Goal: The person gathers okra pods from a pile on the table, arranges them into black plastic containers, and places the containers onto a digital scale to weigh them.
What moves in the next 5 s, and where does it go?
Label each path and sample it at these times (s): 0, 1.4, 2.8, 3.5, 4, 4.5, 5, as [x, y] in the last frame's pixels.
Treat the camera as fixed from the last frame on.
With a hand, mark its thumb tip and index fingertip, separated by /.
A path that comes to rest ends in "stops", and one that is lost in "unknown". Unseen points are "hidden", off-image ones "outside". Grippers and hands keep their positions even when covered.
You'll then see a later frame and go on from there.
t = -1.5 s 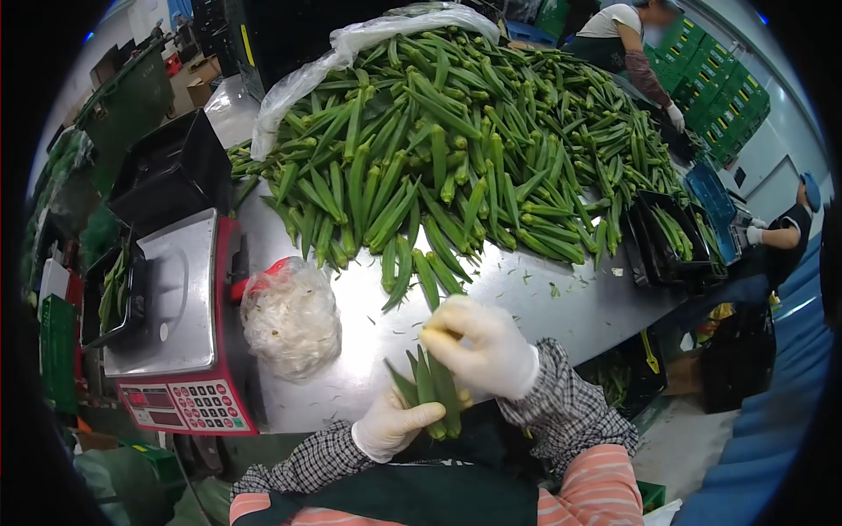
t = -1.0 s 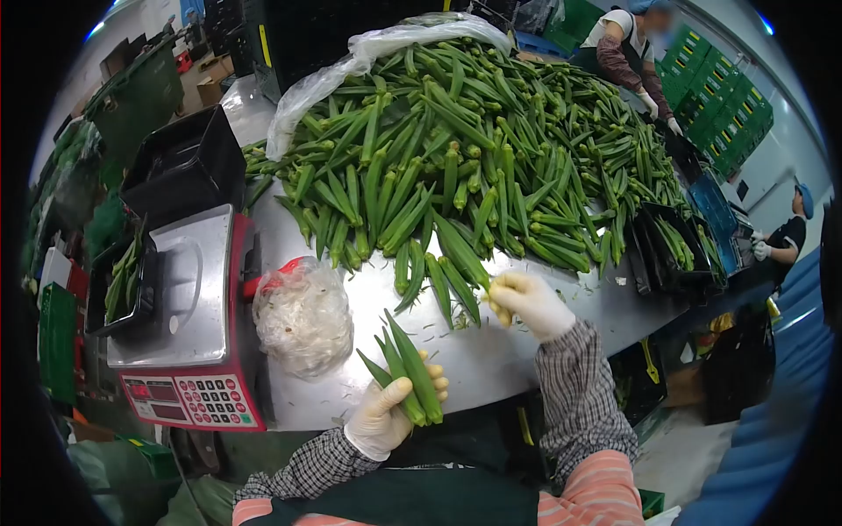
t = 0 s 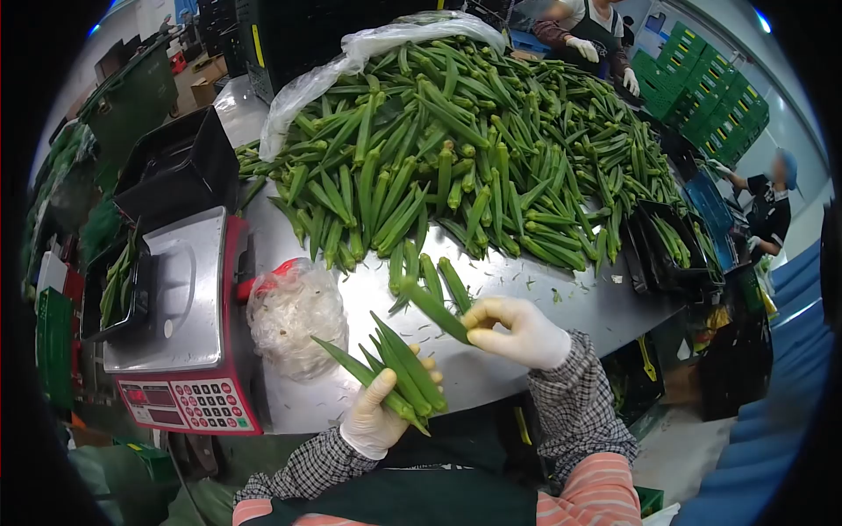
black plastic tray: [117, 288] [117, 288] [117, 288] [139, 290] [141, 290] [141, 290] [148, 285]
bunch of okra pods: [395, 375] [380, 377] [116, 282] [148, 285] stops
okra pod: hidden hidden hidden [129, 245] [121, 210] hidden hidden
left hand: [387, 370]/[416, 351] [412, 406]/[409, 364] [95, 294]/[89, 245] [90, 311]/[87, 284] [82, 299]/[78, 273] [86, 284]/[82, 264] [99, 296]/[96, 277]
right hand: [471, 338]/[466, 328] [410, 348]/[416, 330] [376, 323]/[363, 308] [186, 214]/[176, 203] [156, 147]/[159, 148] [659, 282]/[656, 279] [372, 236]/[361, 186]

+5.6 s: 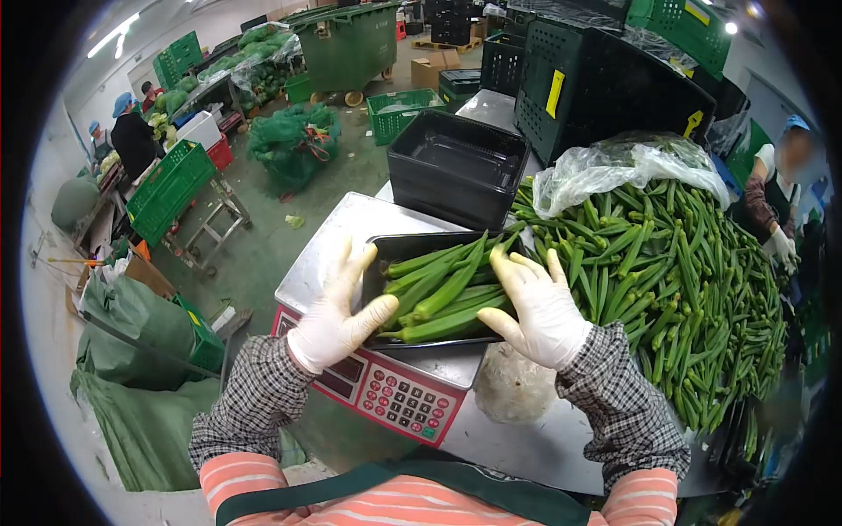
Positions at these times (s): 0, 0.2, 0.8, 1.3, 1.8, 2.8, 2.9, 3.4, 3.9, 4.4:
black plastic tray: [437, 289] [450, 286] [457, 287] [461, 288] [461, 288] [461, 288] [461, 288] [461, 288] [465, 286] [474, 286]
bunch of okra pods: [441, 289] [456, 288] [454, 291] [460, 291] [460, 291] [460, 291] [460, 291] [460, 291] [463, 291] [470, 293]
okra pod: hidden hidden hidden [635, 322] [602, 351] [618, 366] [614, 371] [619, 379] hidden hidden
okra pod: hidden hidden hidden [429, 260] [444, 256] [557, 222] [599, 286] hidden hidden hidden
short okra pod: hidden hidden hidden hidden hidden hidden hidden hidden [443, 255] [427, 237]
left hand: [390, 303]/[374, 247] [406, 301]/[405, 277] [407, 249]/[407, 232] [376, 230]/[374, 212] [424, 260]/[422, 225] [577, 181]/[581, 170] [629, 249]/[631, 237] [485, 135]/[468, 103] [414, 280]/[399, 229] [420, 272]/[411, 234]
right hand: [483, 321]/[503, 255] [507, 311]/[517, 265] [510, 260]/[497, 241] [656, 342]/[654, 330] [629, 363]/[630, 351] [635, 369]/[633, 361] [631, 372]/[630, 364] [645, 347]/[643, 338] [523, 263]/[521, 254] [513, 264]/[511, 257]

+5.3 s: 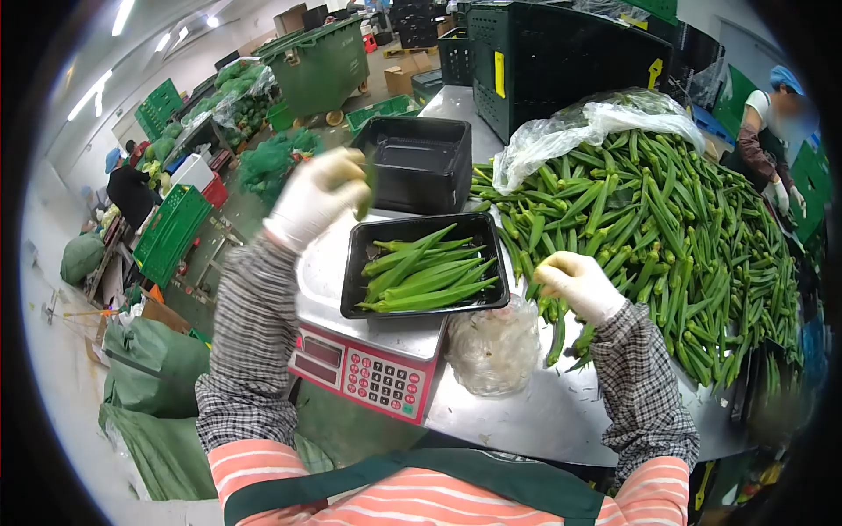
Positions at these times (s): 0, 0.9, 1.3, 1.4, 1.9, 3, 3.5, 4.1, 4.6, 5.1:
black plastic tray: [425, 266] [469, 284] [746, 353] [777, 368] [782, 377] [781, 368] stops
bunch of okra pods: [425, 274] [468, 290] [746, 356] [777, 367] [788, 373] [785, 365] stops
short okra pod: [366, 188] hidden hidden hidden hidden [373, 257] stops
left hand: [356, 194]/[359, 186] [387, 172]/[397, 152] [379, 169]/[382, 156] [376, 166]/[377, 153] [303, 204]/[308, 195] [561, 399]/[578, 382] [620, 421]/[623, 417] [626, 411]/[628, 418] [633, 393]/[636, 395] [633, 397]/[636, 393]
right hand: [540, 271]/[538, 277] [539, 305]/[538, 314] [754, 403]/[748, 403] [776, 412]/[770, 411] [795, 395]/[777, 415] [649, 317]/[674, 289] [677, 365]/[681, 352] [668, 380]/[673, 370] [645, 425]/[647, 414] [634, 438]/[639, 429]

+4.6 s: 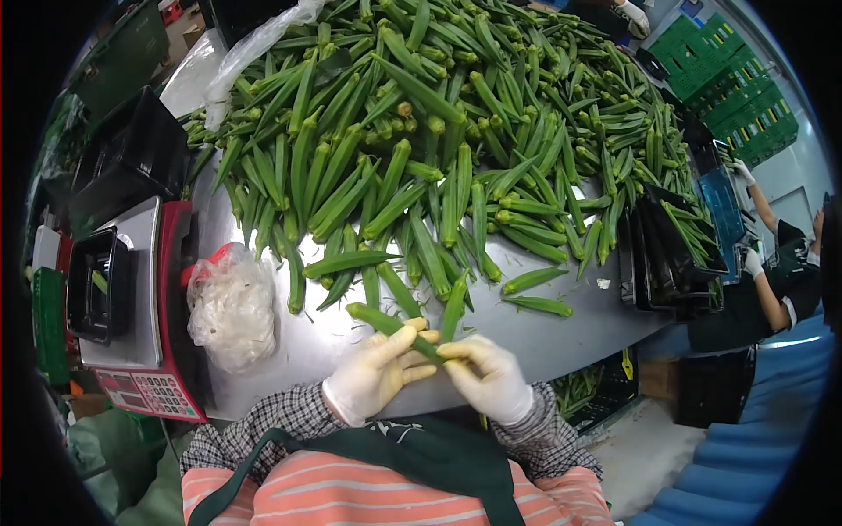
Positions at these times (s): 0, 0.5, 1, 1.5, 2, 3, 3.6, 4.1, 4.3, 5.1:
bunch of okra pods: [392, 329] [398, 323] [359, 326] [365, 324] [332, 310] [319, 292] [325, 299] [321, 304] [301, 304] [97, 290]
okra pod: hidden hidden [435, 256] [429, 271] [382, 333] hidden hidden hidden hidden hidden
okra pod: hidden hidden hidden hidden hidden hidden [325, 319] [331, 305] [367, 305] hidden
left hand: [405, 330]/[426, 324] [410, 335]/[426, 320] [356, 313]/[381, 309] [361, 308]/[397, 312] [347, 320]/[372, 300] [322, 307]/[338, 274] [327, 334]/[343, 297] [326, 329]/[339, 303] [308, 336]/[310, 299] [71, 318]/[65, 259]
right hand: [452, 364]/[448, 350] [432, 392]/[430, 381] [452, 283]/[455, 249] [455, 290]/[446, 267] [423, 297]/[387, 295] [359, 330]/[341, 287] [366, 333]/[357, 298] [365, 349]/[358, 324] [417, 348]/[405, 328] [438, 206]/[439, 182]

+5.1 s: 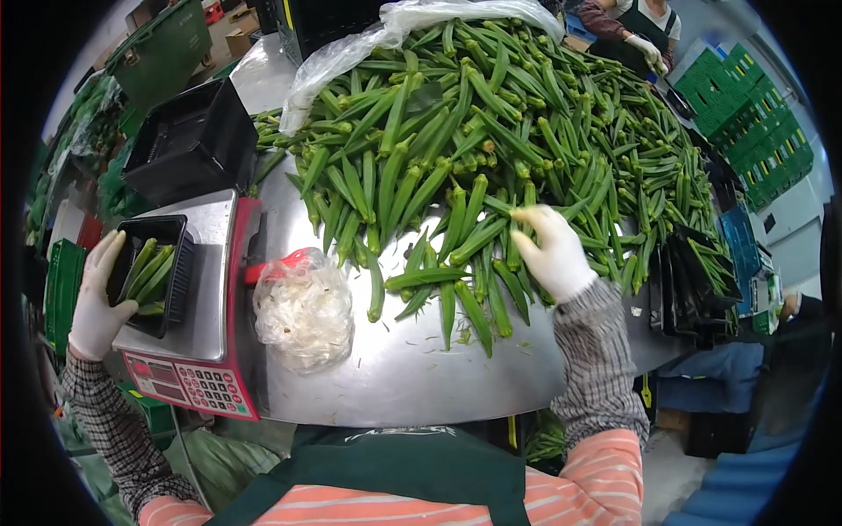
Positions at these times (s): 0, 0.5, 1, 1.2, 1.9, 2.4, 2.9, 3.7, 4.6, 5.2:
bunch of okra pods: hidden hidden [389, 345] [391, 343] [386, 362] [388, 359] [385, 354] [378, 353] [346, 362] [184, 364]
okra pod: hidden [475, 210] [475, 210] [475, 210] [474, 214] [470, 230] [381, 350] hidden hidden hidden
left hand: [116, 297]/[119, 233] [425, 371]/[444, 317] [400, 321]/[407, 306] [390, 323]/[403, 313] [376, 340]/[392, 323] [377, 341]/[392, 319] [343, 352]/[387, 310] [319, 324]/[377, 307] [320, 381]/[327, 332] [151, 361]/[90, 306]
right hand: [519, 235]/[520, 215] [495, 313]/[490, 295] [473, 295]/[465, 274] [440, 310]/[436, 283] [462, 216]/[492, 190] [469, 263]/[471, 235] [467, 209]/[482, 186] [493, 210]/[505, 187] [384, 295]/[375, 284] [273, 389]/[240, 313]

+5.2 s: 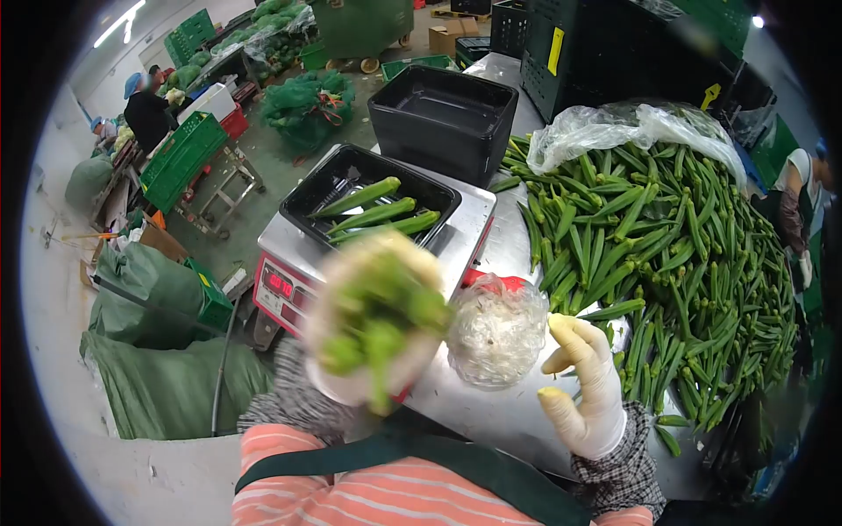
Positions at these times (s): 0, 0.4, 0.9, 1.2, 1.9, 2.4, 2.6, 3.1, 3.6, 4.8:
bunch of okra pods: [382, 322] [360, 205] [360, 209] [360, 209] [360, 209] [360, 209] [360, 209] [360, 209] [390, 206] [393, 213]
okra pod: hidden hidden [346, 180] [346, 180] [346, 180] [337, 175] [319, 162] [510, 306] [673, 516] hidden
left hand: [440, 324]/[407, 226] [354, 197]/[370, 128] [300, 161]/[303, 123] [285, 167]/[290, 136] [298, 169]/[306, 154] [296, 167]/[306, 159] [274, 139]/[285, 136] [388, 256]/[422, 208] [356, 212]/[386, 185] [319, 208]/[334, 185]
right hand: [533, 395]/[557, 327] [577, 367]/[585, 335] [581, 362]/[584, 341] [573, 361]/[574, 341] [563, 359]/[564, 342] [562, 364]/[564, 348] [562, 368]/[564, 351] [502, 351]/[497, 297] [662, 525]/[672, 520] [626, 316]/[622, 295]

